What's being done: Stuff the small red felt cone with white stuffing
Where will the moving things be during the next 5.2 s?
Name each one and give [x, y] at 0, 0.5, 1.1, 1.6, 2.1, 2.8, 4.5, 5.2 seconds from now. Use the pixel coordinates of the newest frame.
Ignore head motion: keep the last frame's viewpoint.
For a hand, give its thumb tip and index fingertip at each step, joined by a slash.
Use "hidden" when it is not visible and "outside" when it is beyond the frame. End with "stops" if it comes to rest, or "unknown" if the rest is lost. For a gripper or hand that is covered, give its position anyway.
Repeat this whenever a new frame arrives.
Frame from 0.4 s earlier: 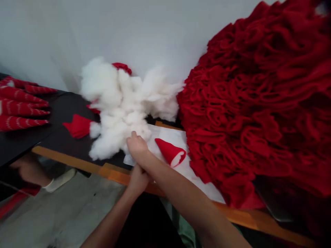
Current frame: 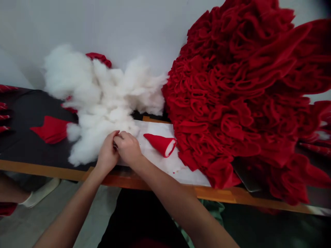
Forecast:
small red felt cone: [161, 144] [161, 144] [163, 144] [153, 146] [155, 149] [156, 148] hidden [173, 158]
small tuft of white stuffing: hidden [148, 144] [187, 153] [155, 158] [156, 162] [156, 161] hidden [173, 177]
large clump of white stuffing: [68, 74] [68, 74] [68, 74] [68, 74] [68, 74] [68, 74] hidden [159, 114]
left hand: [118, 145]/[120, 133] [120, 144]/[120, 136] [162, 148]/[161, 144] [150, 155]/[148, 151] [141, 160]/[145, 153] [145, 157]/[148, 149] outside [160, 128]/[158, 105]
right hand: [115, 143]/[114, 142] [147, 146]/[142, 142] [188, 153]/[186, 147] [162, 155]/[158, 147] [167, 159]/[162, 149] [164, 156]/[161, 148] unknown

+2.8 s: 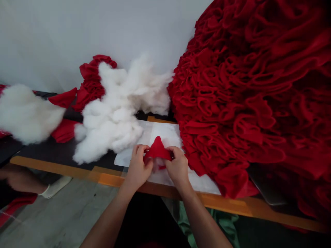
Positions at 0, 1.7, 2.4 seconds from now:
small red felt cone: [158, 150] hidden [175, 162]
small tuft of white stuffing: [158, 163] hidden [174, 183]
large clump of white stuffing: [28, 114] outside [163, 114]
left hand: [146, 160]/[149, 151] outside [162, 129]/[160, 105]

